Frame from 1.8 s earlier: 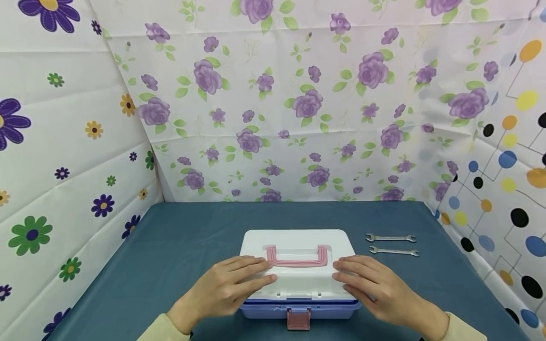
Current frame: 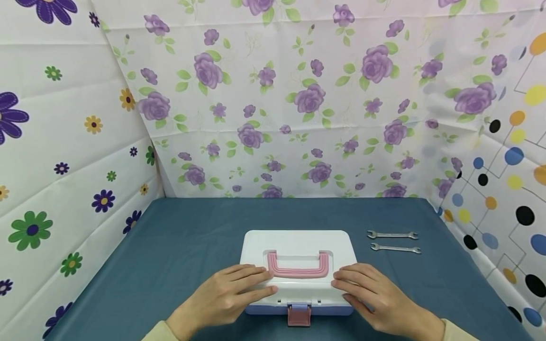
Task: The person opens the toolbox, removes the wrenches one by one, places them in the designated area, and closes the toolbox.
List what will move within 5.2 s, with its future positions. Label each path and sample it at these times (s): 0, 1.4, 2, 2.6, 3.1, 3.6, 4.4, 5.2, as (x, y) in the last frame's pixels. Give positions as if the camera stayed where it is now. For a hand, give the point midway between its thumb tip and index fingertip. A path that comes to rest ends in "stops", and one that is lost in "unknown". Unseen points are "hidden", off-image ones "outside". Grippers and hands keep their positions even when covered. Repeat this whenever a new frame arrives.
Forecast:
right hand: (334, 287) (334, 287) (330, 289) (306, 330) outside (292, 338) (288, 340) (286, 338)

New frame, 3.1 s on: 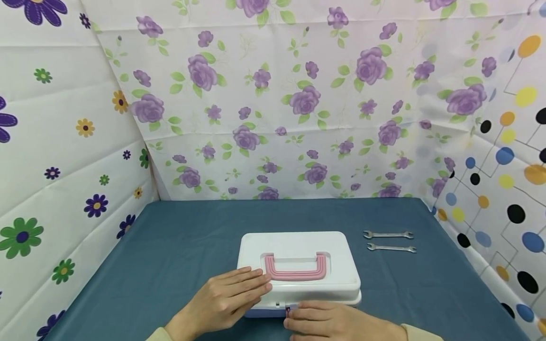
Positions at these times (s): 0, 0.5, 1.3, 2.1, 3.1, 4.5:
right hand: outside (290, 340) outside (284, 340) outside (290, 326)

